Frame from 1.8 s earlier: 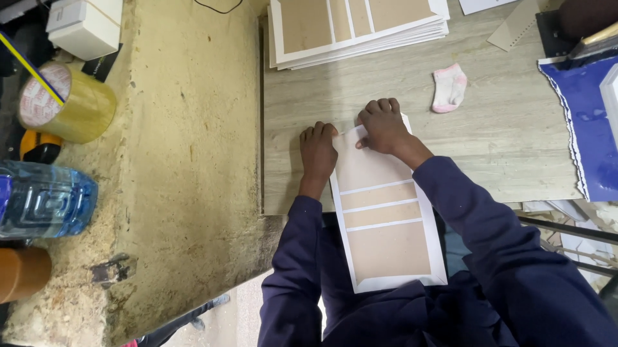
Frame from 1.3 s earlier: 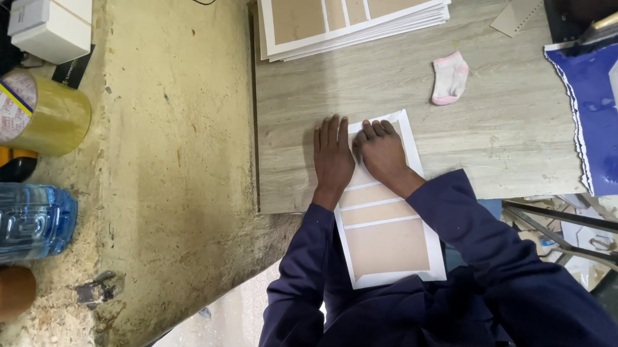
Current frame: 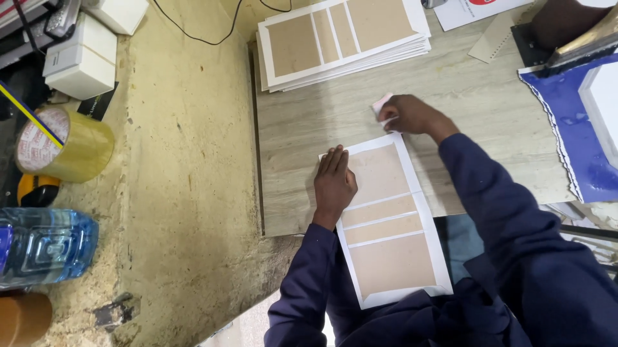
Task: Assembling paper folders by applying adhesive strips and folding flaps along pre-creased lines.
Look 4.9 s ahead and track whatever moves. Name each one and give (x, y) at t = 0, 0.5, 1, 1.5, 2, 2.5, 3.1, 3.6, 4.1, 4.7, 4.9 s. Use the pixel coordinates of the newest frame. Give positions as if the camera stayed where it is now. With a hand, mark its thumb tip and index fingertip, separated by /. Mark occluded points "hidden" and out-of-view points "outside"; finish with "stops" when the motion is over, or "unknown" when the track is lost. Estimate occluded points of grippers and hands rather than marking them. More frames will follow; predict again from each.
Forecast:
white paper-covered cardboard folder: (382, 218) (381, 216) (382, 217) (381, 216) (382, 217) (384, 221) (385, 229) (311, 185) (374, 148) (363, 140) (361, 139)
small white and pink sock: (385, 110) (379, 137) (334, 154) (351, 143) (319, 154) (442, 128) (449, 124) (448, 125) (480, 113) (382, 159) (369, 135)
left hand: (345, 168)/(347, 153) (340, 168)/(342, 157) (348, 175)/(354, 169) (346, 174)/(353, 169) (346, 178)/(351, 175) (321, 195)/(327, 195) (347, 222)/(351, 220) (286, 201)/(284, 233) (357, 180)/(351, 161) (329, 162)/(316, 145) (328, 162)/(318, 144)
right hand: (386, 128)/(382, 121) (381, 144)/(377, 138) (339, 154)/(335, 158) (347, 143)/(345, 144) (327, 159)/(326, 163) (441, 126)/(439, 129) (448, 134)/(441, 127) (447, 134)/(441, 127) (480, 119)/(478, 119) (392, 167)/(390, 171) (382, 146)/(377, 148)

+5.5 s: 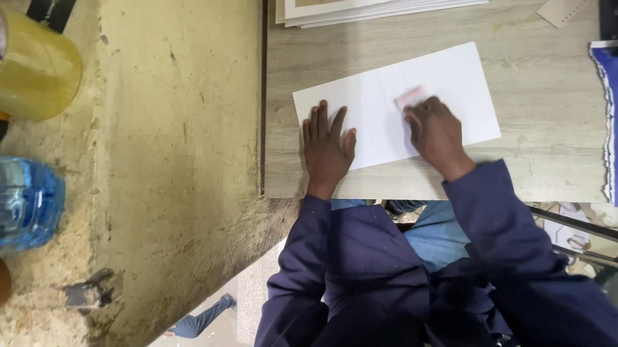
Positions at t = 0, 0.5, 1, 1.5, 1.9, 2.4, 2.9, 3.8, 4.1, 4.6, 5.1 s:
small white and pink sock: (410, 98) (410, 90) (431, 102) (432, 93) (415, 111) (372, 131) (391, 105) (384, 122) (391, 124) (383, 94) (390, 126)
left hand: (353, 130)/(344, 109) (358, 132)/(345, 109) (358, 132)/(345, 108) (358, 133)/(345, 110) (359, 132)/(345, 109) (338, 134)/(345, 113) stops
right hand: (410, 118)/(408, 113) (413, 104)/(408, 105) (441, 117)/(437, 119) (439, 107)/(433, 108) (424, 129)/(418, 132) (381, 147)/(376, 147) (390, 125)/(391, 121) (389, 143)/(390, 139) (401, 134)/(398, 134) (389, 97)/(389, 93) (399, 129)/(394, 131)

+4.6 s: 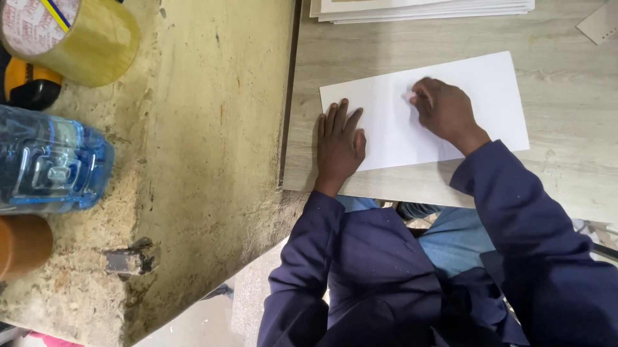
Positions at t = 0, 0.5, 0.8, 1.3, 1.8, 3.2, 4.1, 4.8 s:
small white and pink sock: (411, 94) (415, 127) (403, 74) (398, 159) (393, 82) (495, 68) (486, 117) (439, 123)
right hand: (417, 98)/(417, 95) (424, 131)/(419, 133) (412, 71)/(409, 74) (408, 164)/(401, 166) (401, 85)/(396, 85) (499, 64)/(512, 65) (489, 118)/(497, 124) (440, 124)/(448, 129)

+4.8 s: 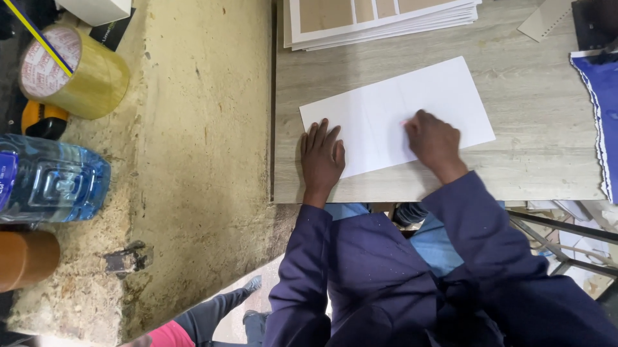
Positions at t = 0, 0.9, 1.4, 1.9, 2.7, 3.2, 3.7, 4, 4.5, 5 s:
small white and pink sock: (408, 125) (382, 144) (363, 157) (388, 130) (355, 165) (335, 173) (313, 178) (381, 127) hidden hidden
left hand: (340, 142)/(339, 128) (323, 127)/(308, 107) (323, 122)/(309, 103) (323, 123)/(308, 104) (323, 124)/(309, 106) (323, 125)/(308, 107) (324, 125)/(309, 107) (323, 126)/(309, 108) (309, 125)/(308, 108) (306, 127)/(306, 109)
right hand: (409, 126)/(418, 130) (383, 145)/(391, 150) (363, 164)/(370, 163) (389, 134)/(397, 135) (355, 167)/(365, 172) (335, 174)/(346, 179) (315, 182)/(322, 183) (383, 127)/(391, 128) (372, 99)/(378, 101) (392, 76)/(398, 75)

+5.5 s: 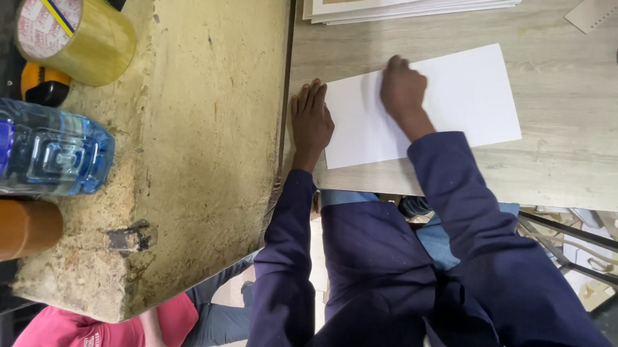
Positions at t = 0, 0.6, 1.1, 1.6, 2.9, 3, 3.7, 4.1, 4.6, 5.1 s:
small white and pink sock: hidden hidden hidden (479, 107) hidden hidden (390, 104) (389, 127) (384, 106) (411, 145)
right hand: (391, 67)/(396, 68) (455, 111)/(464, 115) (342, 137)/(346, 139) (485, 104)/(488, 118) (334, 142)/(338, 139) (350, 127)/(356, 127) (392, 104)/(396, 106) (390, 127)/(394, 132) (387, 107)/(389, 108) (415, 149)/(419, 149)

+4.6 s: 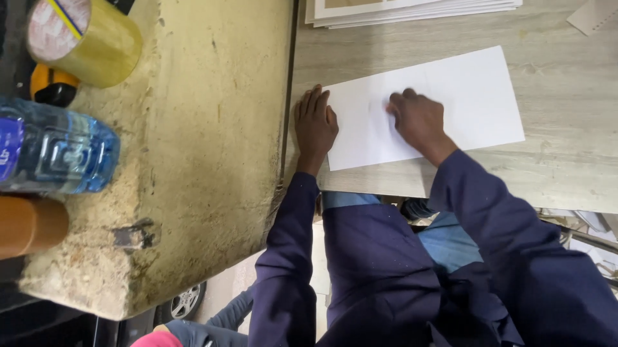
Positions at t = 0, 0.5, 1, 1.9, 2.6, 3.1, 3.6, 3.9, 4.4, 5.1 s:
small white and pink sock: (389, 107) (417, 145) (354, 157) (385, 142) (373, 157) (409, 154) (338, 163) (411, 153) (333, 147) (323, 101)
left hand: (329, 108)/(328, 93) (330, 107)/(329, 93) (329, 106)/(328, 92) (386, 145)/(385, 127) (380, 158)/(371, 160) (414, 164)/(410, 171) (342, 164)/(338, 173) (411, 159)/(403, 164) (334, 146)/(333, 159) (326, 101)/(323, 117)
right hand: (392, 107)/(394, 108) (421, 149)/(425, 149) (356, 159)/(363, 161) (389, 125)/(388, 126) (434, 113)/(430, 113) (411, 125)/(414, 118) (410, 132)/(413, 123) stops

